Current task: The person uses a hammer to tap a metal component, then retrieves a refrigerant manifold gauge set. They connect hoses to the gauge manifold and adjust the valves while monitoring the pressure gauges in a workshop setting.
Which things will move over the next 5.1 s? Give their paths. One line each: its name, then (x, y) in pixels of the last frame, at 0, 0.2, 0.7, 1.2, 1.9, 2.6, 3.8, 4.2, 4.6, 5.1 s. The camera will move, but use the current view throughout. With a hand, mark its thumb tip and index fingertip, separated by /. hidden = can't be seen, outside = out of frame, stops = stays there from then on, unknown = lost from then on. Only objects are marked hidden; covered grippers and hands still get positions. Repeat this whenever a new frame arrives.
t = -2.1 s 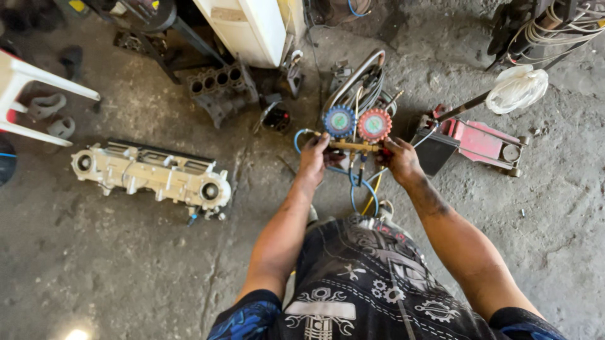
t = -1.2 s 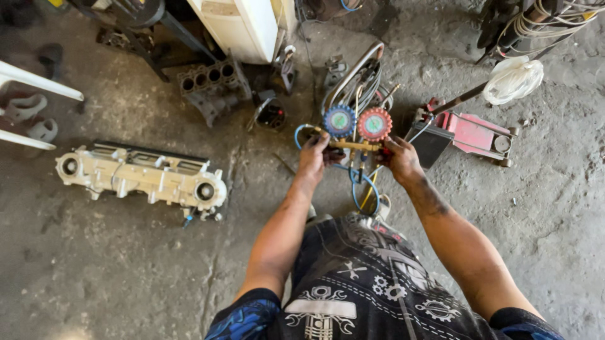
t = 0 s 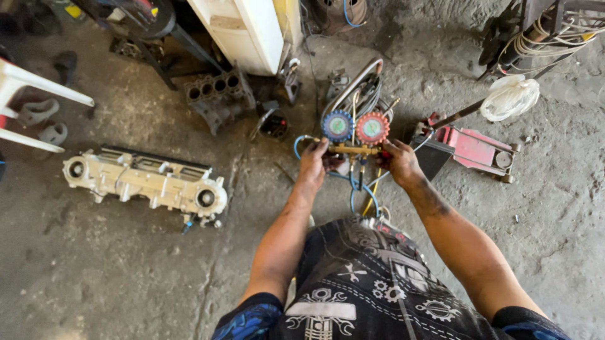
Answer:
manifold gauge set with red and blue dials: (354, 138) (356, 138) (360, 138) (358, 137) (356, 138) (355, 135) (371, 134) (367, 138) (369, 142) (370, 147)
blue refrigerant hose: (354, 182) (355, 181) (357, 182) (354, 184) (356, 186) (358, 189) (373, 185) (375, 187) (373, 186) (399, 180)
left hand: (324, 139)/(330, 141) (326, 138)/(332, 141) (331, 137)/(336, 137) (329, 137)/(334, 137) (361, 149)/(362, 147) (360, 148)/(363, 148) (374, 149)/(374, 147) (371, 148)/(373, 146) (374, 153)/(373, 151) (381, 154)/(379, 152)
right hand: (386, 140)/(381, 142) (388, 141)/(383, 142) (392, 143)/(387, 143) (390, 141)/(384, 142) (385, 153)/(386, 145) (388, 153)/(387, 143) (400, 136)/(397, 142) (399, 146)/(399, 148) (391, 143)/(389, 151) (390, 97)/(395, 100)

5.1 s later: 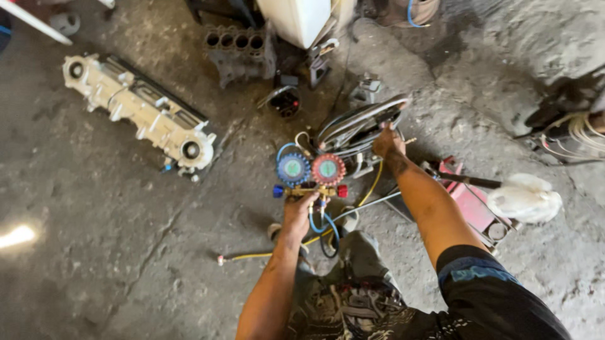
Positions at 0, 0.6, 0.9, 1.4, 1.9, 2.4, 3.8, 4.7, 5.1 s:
manifold gauge set with red and blue dials: (311, 179) (313, 170) (320, 168) (320, 163) (311, 163) (331, 162) (345, 173) (406, 154) (395, 159)
blue refrigerant hose: (321, 225) (328, 223) (321, 219) (322, 218) (304, 213) (308, 205) (333, 222) (358, 211) (356, 211)
left hand: (317, 192)/(318, 188) (322, 185)/(322, 182) (324, 182)/(324, 181) (321, 178)/(324, 175) (310, 174)/(311, 170) (323, 176)/(325, 171) (312, 159)/(311, 151) (364, 133)/(359, 132) (363, 125)/(355, 134)
right hand: (376, 130)/(380, 135) (352, 173)/(347, 177) (344, 172)/(346, 172) (352, 170)/(350, 174) (337, 175)/(337, 178) (348, 182)/(350, 186) (387, 163)/(373, 161) (456, 156)/(436, 155) (443, 155)/(427, 157)

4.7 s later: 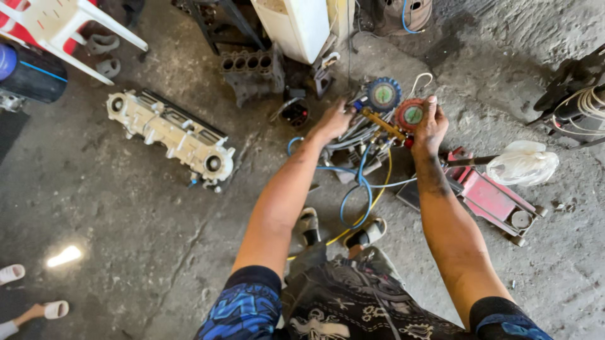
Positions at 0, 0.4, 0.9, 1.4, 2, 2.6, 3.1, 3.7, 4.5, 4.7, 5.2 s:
manifold gauge set with red and blue dials: (391, 112) (384, 121) (383, 125) (379, 130) (381, 132) (380, 133) (377, 133) (381, 135) (382, 135) (382, 133) (367, 126)
blue refrigerant hose: (357, 175) (356, 177) (354, 179) (348, 185) (346, 184) (346, 185) (344, 184) (345, 185) (346, 187) (346, 184) (347, 164)
left hand: (352, 103)/(349, 106) (351, 97)/(346, 110) (306, 117)/(298, 122) (308, 151)/(305, 148) (315, 154)/(311, 153) (317, 153)/(311, 154) (317, 148)/(312, 150) (317, 149)/(313, 152) (317, 148)/(312, 150) (317, 145)/(309, 151) (369, 151)/(371, 150)
right hand: (433, 99)/(416, 104) (423, 103)/(411, 111) (423, 108)/(409, 115) (417, 115)/(406, 119) (419, 122)/(409, 125) (418, 124)/(408, 127) (415, 124)/(403, 130) (419, 125)/(406, 130) (421, 124)/(408, 130) (423, 122)/(410, 128) (423, 116)/(401, 120)

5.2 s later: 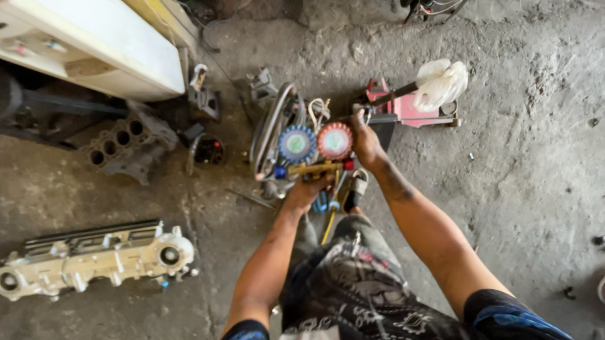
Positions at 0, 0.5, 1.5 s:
manifold gauge set with red and blue dials: (316, 154) (333, 121) (416, 103)
blue refrigerant hose: (321, 202) (315, 151) (373, 184)
black evaporator core with silver sides: (382, 134) (376, 131) (451, 166)
left hand: (333, 178)/(334, 174) (347, 134)/(347, 136) (413, 149)/(416, 135)
right hand: (360, 115)/(340, 126) (346, 120)/(351, 115) (477, 124)/(477, 132)

